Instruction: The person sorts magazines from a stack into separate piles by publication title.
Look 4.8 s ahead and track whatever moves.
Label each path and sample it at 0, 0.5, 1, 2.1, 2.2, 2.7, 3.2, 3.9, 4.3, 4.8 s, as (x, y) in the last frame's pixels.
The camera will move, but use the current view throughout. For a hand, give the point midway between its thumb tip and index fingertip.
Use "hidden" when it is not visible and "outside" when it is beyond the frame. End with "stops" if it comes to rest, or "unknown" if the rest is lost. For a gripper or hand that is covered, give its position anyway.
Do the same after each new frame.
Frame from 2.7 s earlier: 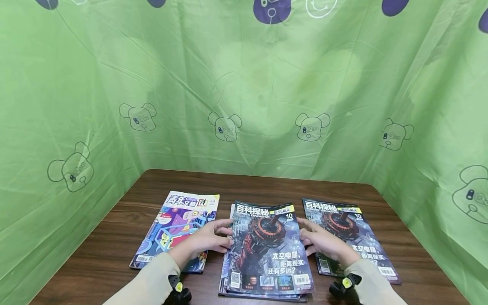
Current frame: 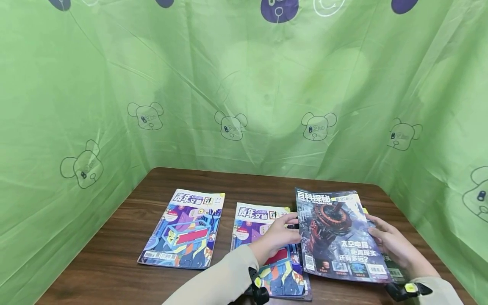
dark science magazine with red space station cover: (337, 232) (352, 233) (357, 238) (351, 239) stops
left hand: (300, 229) (317, 231) (323, 237) (325, 236) (324, 235) (308, 229) (289, 228) (259, 224) (244, 226) (234, 229)

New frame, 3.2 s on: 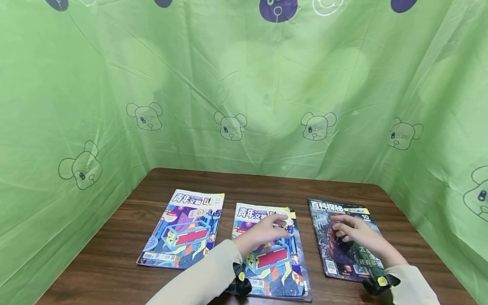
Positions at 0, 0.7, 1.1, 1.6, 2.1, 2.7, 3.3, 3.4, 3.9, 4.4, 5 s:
colorful purple illustrated magazine: (268, 248) (268, 248) (268, 248) (268, 248) (268, 248) (269, 248) (272, 248) (272, 247) (274, 246) (277, 245) (280, 243)
left hand: (289, 228) (259, 225) (244, 227) (234, 229) (232, 230) (236, 229) (239, 230) (239, 230) (242, 233) (244, 233) (249, 232)
right hand: (335, 223) (312, 228) (305, 229) (303, 230) (301, 233) (303, 233) (301, 236) (301, 236) (302, 234) (303, 230) (306, 230)

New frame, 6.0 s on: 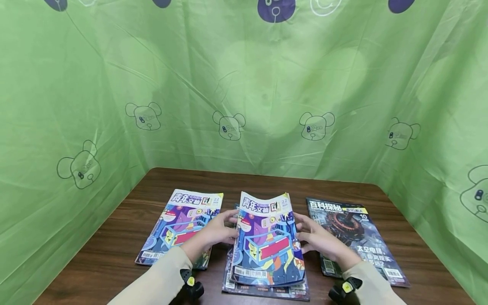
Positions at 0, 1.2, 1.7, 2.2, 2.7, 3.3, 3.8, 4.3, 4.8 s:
colorful purple illustrated magazine: (268, 239) (225, 228) (209, 226) (195, 225) (187, 225) stops
left hand: (238, 225) (199, 212) (183, 211) (166, 212) (158, 213) (157, 216) (157, 216) (157, 215) (161, 210)
right hand: (294, 225) (254, 218) (239, 217) (225, 215) (216, 216) stops

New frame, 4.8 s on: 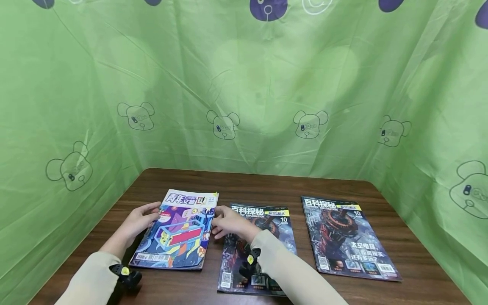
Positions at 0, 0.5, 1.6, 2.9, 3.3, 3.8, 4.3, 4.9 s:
left hand: (155, 211) (166, 209) (204, 214) (222, 223) (223, 224) (224, 224) (227, 229) (230, 229)
right hand: (210, 217) (219, 217) (240, 221) (275, 223) (283, 225) (296, 230) stops

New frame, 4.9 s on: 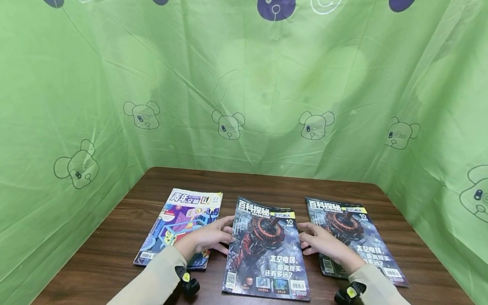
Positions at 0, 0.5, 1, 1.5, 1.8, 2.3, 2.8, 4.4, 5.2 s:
dark science magazine with red space station cover: (266, 246) (266, 245) (267, 243) (268, 242) (268, 240) (271, 233) (279, 229) (330, 225) (351, 227)
left hand: (234, 229) (235, 230) (234, 228) (234, 226) (234, 226) (236, 223) (240, 225) (292, 218) (314, 225)
right hand: (299, 233) (298, 232) (299, 230) (300, 232) (300, 232) (301, 225) (310, 222) unknown

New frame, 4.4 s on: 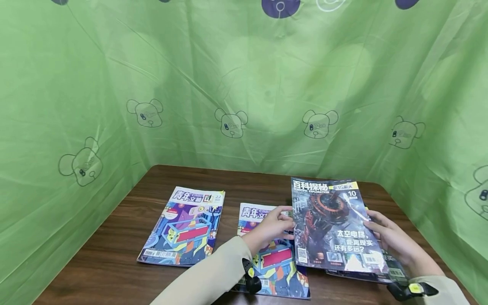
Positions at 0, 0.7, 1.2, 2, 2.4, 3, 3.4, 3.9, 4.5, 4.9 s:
dark science magazine with red space station cover: (333, 225) (354, 226) (359, 231) (355, 236) stops
left hand: (295, 217) (317, 224) (322, 231) (321, 237) (322, 237) (322, 238) (322, 237) (318, 233) (308, 227) (294, 227)

